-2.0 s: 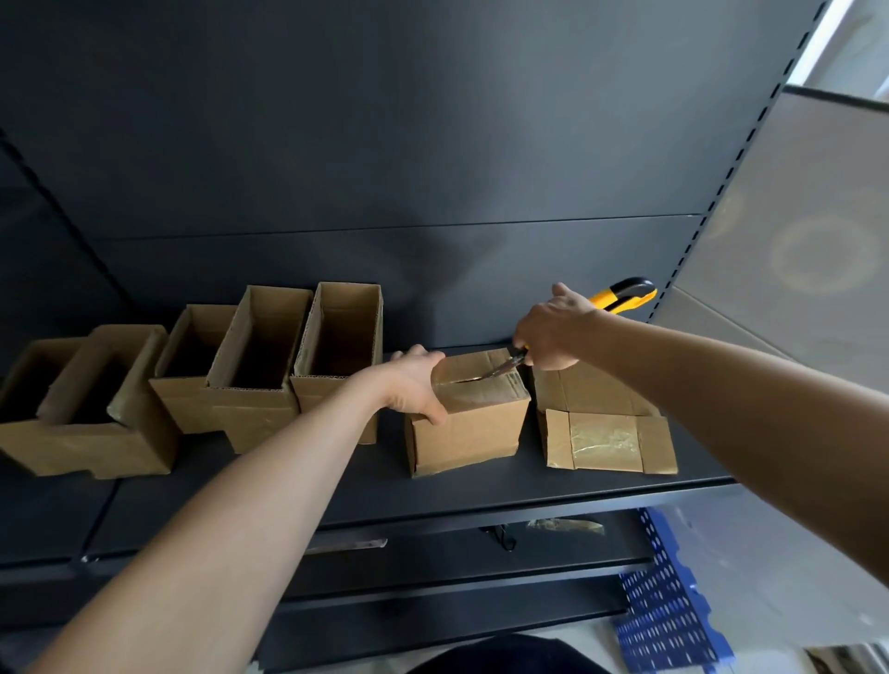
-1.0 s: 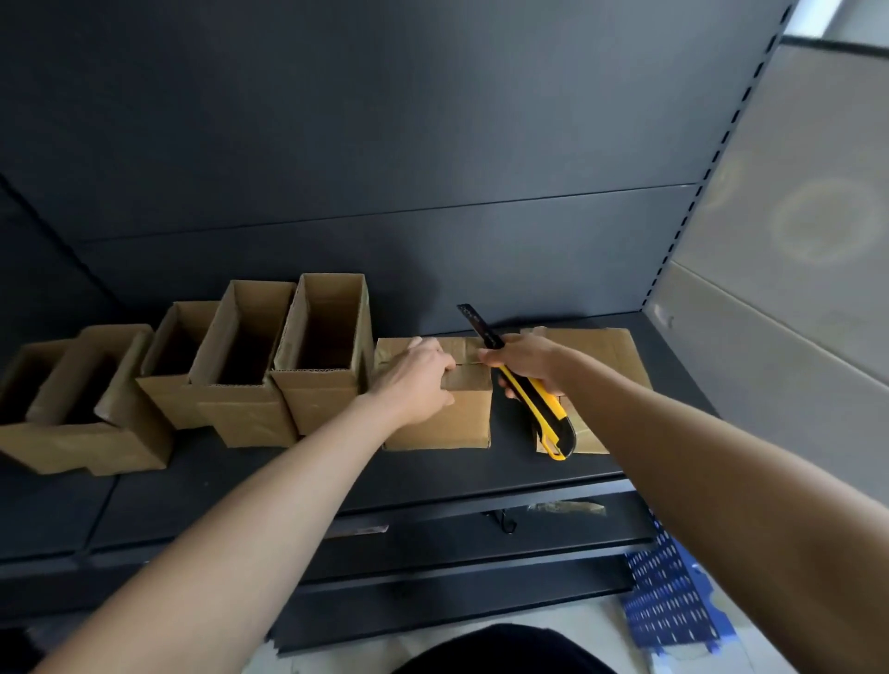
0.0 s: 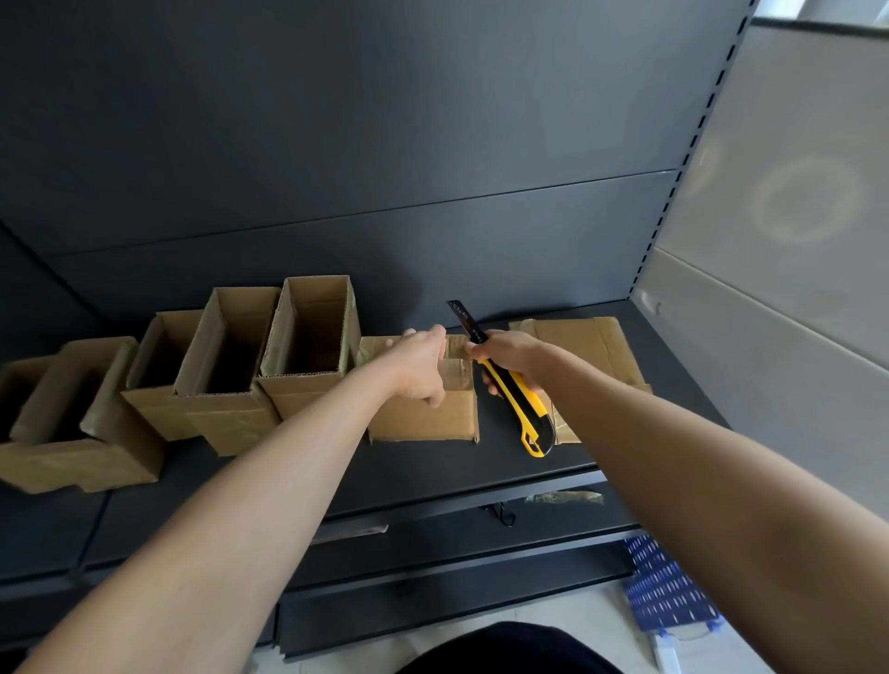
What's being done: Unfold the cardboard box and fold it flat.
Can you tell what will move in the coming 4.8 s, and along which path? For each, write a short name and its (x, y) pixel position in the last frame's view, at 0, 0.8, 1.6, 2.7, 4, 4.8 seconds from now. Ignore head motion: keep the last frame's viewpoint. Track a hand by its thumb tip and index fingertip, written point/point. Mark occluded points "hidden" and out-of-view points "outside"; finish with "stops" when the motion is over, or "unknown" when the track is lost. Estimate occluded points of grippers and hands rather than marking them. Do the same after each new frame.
yellow and black utility knife: (508, 385) (540, 358) (557, 377) (564, 392) (534, 402) (542, 387)
left hand: (436, 399)/(442, 358) (460, 384)/(456, 375) (458, 374)/(456, 372) (445, 372)/(457, 351) (441, 360)/(447, 354) (403, 351)/(432, 346)
right hand: (463, 348)/(469, 359) (507, 350)/(539, 368) (507, 375)/(551, 384) (518, 383)/(544, 399) (509, 381)/(525, 393) (465, 340)/(491, 358)

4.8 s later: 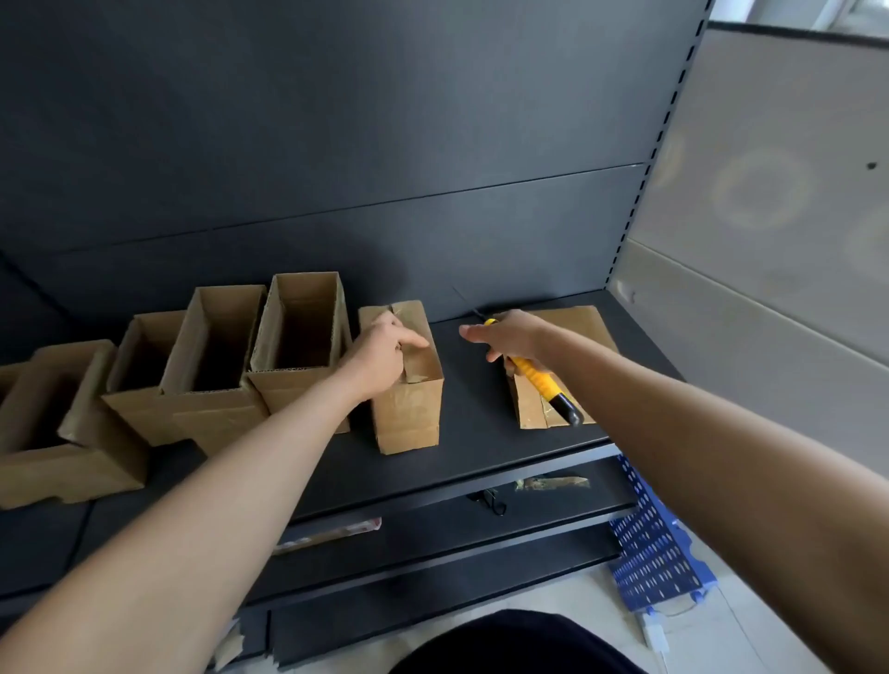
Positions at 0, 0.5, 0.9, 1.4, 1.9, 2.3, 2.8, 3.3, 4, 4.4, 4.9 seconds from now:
small brown cardboard box: (407, 381) (401, 388) (406, 401) (408, 413) (410, 406) (409, 408) (412, 408) (411, 408) (409, 419) stops
yellow and black utility knife: (532, 371) (521, 352) (531, 350) (525, 344) (566, 355) (557, 353) (549, 395) (563, 367) (543, 380) (530, 381) (518, 396)
left hand: (396, 342)/(424, 336) (408, 378)/(381, 324) (429, 375)/(422, 362) (431, 391)/(430, 388) (422, 348)/(427, 370) (414, 371)/(430, 348) (416, 361)/(420, 358) (414, 357)/(419, 368) (419, 377)/(423, 363) (420, 368)/(429, 350) (418, 365)/(426, 351)
right hand: (457, 328)/(482, 346) (453, 292)/(472, 309) (486, 327)/(500, 354) (489, 351)/(515, 366) (503, 338)/(529, 360) (498, 331)/(506, 363) (490, 379)/(515, 400) (506, 344)/(515, 357) (502, 378)/(513, 385) (488, 370)/(502, 384) (481, 377)/(490, 394)

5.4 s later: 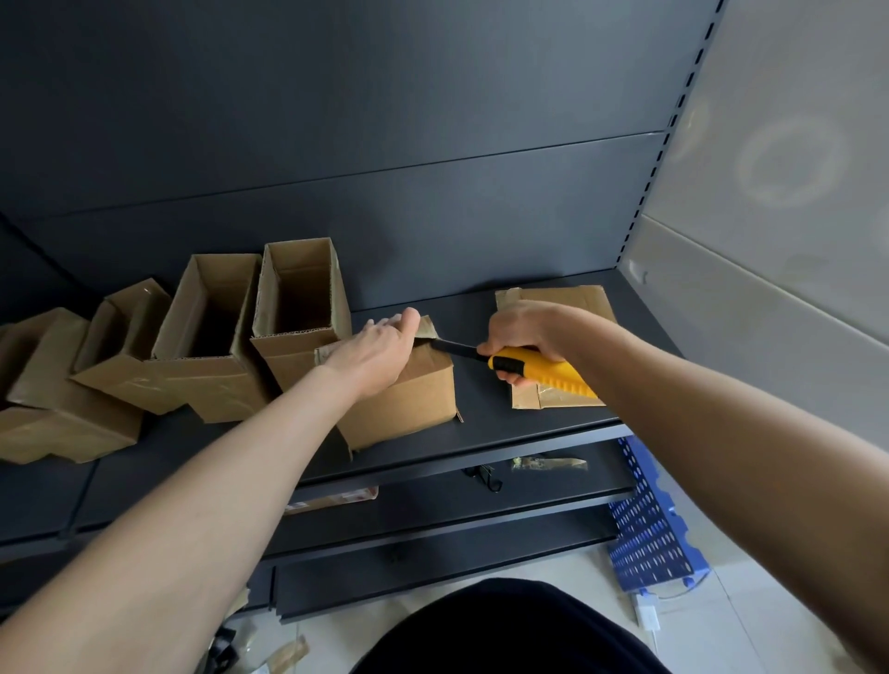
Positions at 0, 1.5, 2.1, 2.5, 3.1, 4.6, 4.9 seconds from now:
small brown cardboard box: (404, 393) (392, 381) (393, 387) (404, 348) (472, 310) (574, 294) (570, 323)
yellow and black utility knife: (520, 364) (477, 390) stops
left hand: (394, 340)/(412, 325) (395, 382)/(371, 347) (389, 386)/(369, 343) (400, 350)/(382, 343) (447, 300)/(401, 304) (538, 323)/(514, 311) (529, 359)/(497, 327)
right hand: (482, 349)/(493, 367) (374, 303)/(397, 321) (403, 349)/(425, 343) (439, 283)/(444, 291) (502, 225)/(498, 223) (621, 318)/(628, 314) (617, 361)/(625, 359)

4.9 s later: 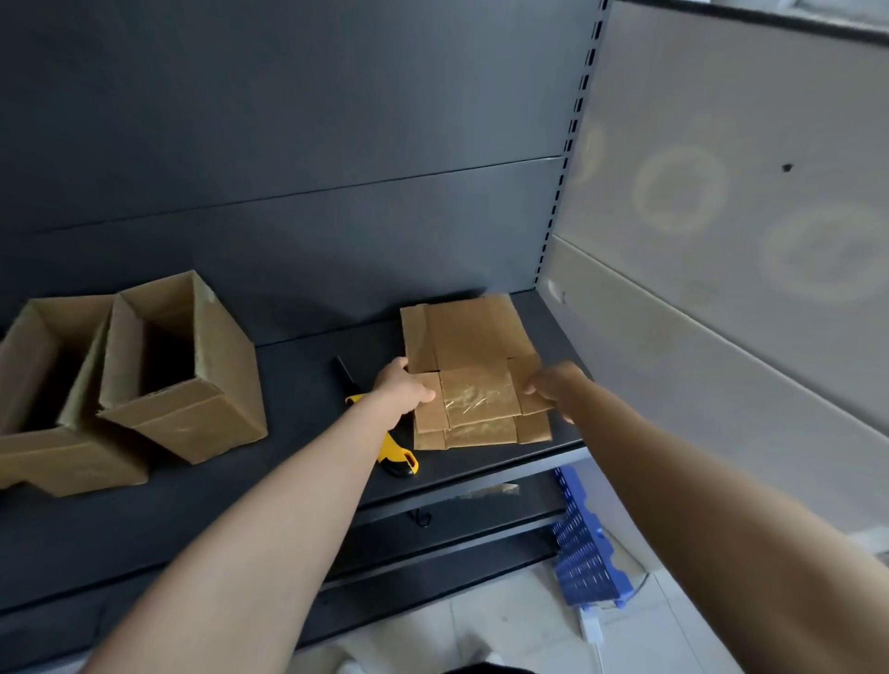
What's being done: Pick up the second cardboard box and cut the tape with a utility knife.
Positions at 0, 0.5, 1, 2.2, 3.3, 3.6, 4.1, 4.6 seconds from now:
larger brown cardboard box: (183, 368) (183, 368) (181, 366) (269, 394) (255, 413) stops
yellow and black utility knife: (385, 439) (385, 439) (385, 439) (385, 439) (334, 323) (254, 335) (259, 273) (407, 232)
left hand: (434, 397)/(404, 360) (422, 370)/(405, 344) (216, 359)/(172, 350) (265, 415)/(210, 343) (211, 433)/(197, 343) (206, 438)/(186, 346) (209, 436)/(191, 349) (201, 439)/(190, 349)
right hand: (523, 395)/(534, 391) (534, 335)/(555, 315) (280, 333)/(287, 339) (265, 291)/(306, 328) (287, 310)/(311, 317) (243, 346)/(265, 350) (224, 320)/(241, 321) (366, 281)/(382, 279)

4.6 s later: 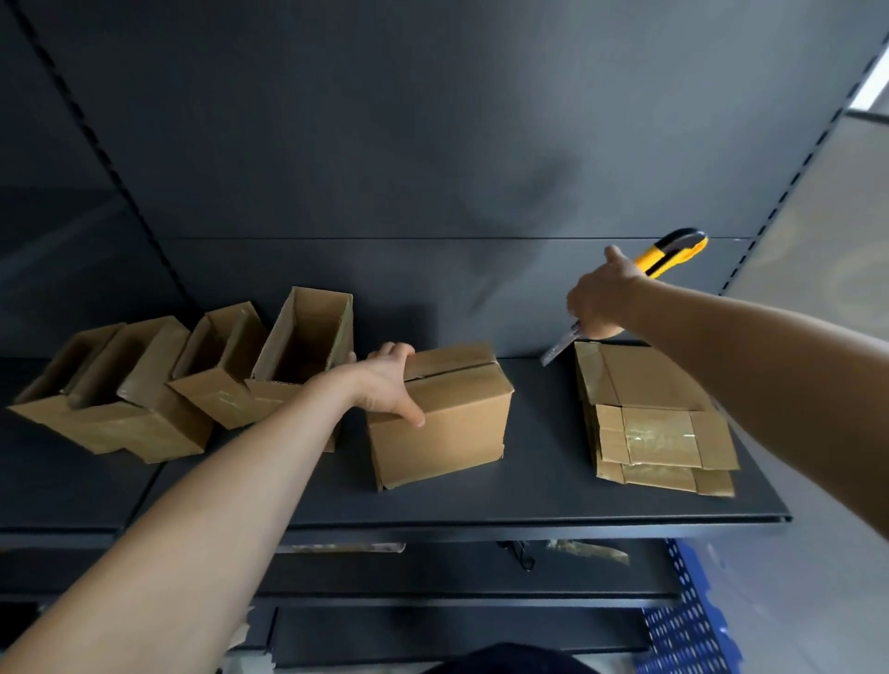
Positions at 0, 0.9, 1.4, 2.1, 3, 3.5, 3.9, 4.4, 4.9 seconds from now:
larger brown cardboard box: (439, 414) (450, 411) (458, 410) (456, 415) (438, 417) (446, 416) (452, 414) (452, 414) (445, 408)
yellow and black utility knife: (632, 283) (552, 381) (559, 358) (546, 309) (581, 386) (571, 375) (583, 376) (573, 380) (604, 411)
left hand: (426, 422)/(417, 348) (485, 368)/(424, 342) (511, 388)/(422, 349) (454, 423)/(444, 341) (475, 410)/(472, 369) (460, 421)/(474, 380) (459, 422)/(477, 382) (457, 425)/(476, 384) (457, 412)/(469, 373)
right hand: (578, 318)/(586, 319) (517, 345)/(522, 368) (515, 323)/(518, 330) (509, 335)/(491, 340) (539, 360)/(564, 389) (525, 372)/(561, 391) (525, 372)/(565, 384) (514, 378)/(555, 391) (540, 401)/(583, 416)

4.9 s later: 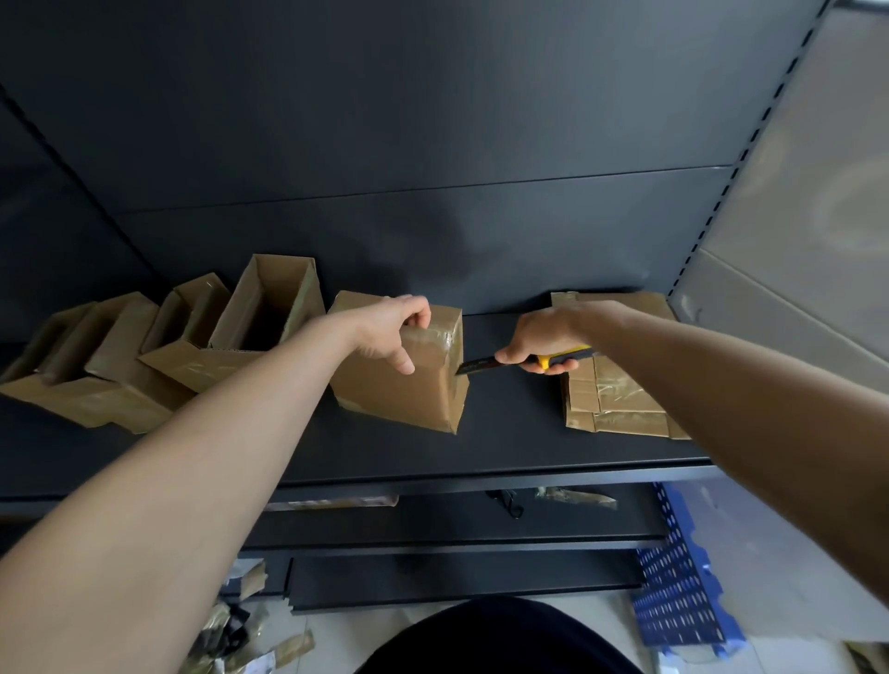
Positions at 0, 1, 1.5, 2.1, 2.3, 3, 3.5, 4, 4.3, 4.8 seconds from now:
larger brown cardboard box: (400, 366) (395, 367) (394, 366) (390, 363) (387, 361) (391, 363) (392, 367) (397, 373) (383, 376) (373, 375)
yellow and black utility knife: (542, 359) (523, 356) (496, 354) (553, 396) (515, 405) (477, 389) (477, 389) (477, 389) (477, 389) (490, 390)
left hand: (412, 370)/(423, 330) (417, 327)/(415, 315) (415, 318)/(413, 316) (415, 325)/(418, 313) (376, 317)/(364, 296) (369, 319)/(331, 325) (379, 312)/(325, 312) (373, 314)/(347, 302) (363, 304)/(370, 298) (387, 352)/(372, 287)
right hand: (496, 354)/(537, 366) (486, 348)/(510, 366) (471, 339)/(491, 355) (510, 343)/(528, 361) (476, 363)/(493, 371) (384, 327)/(407, 307) (390, 300)/(421, 322) (390, 316)/(415, 330) (431, 330)/(439, 354) (480, 395)/(498, 365)

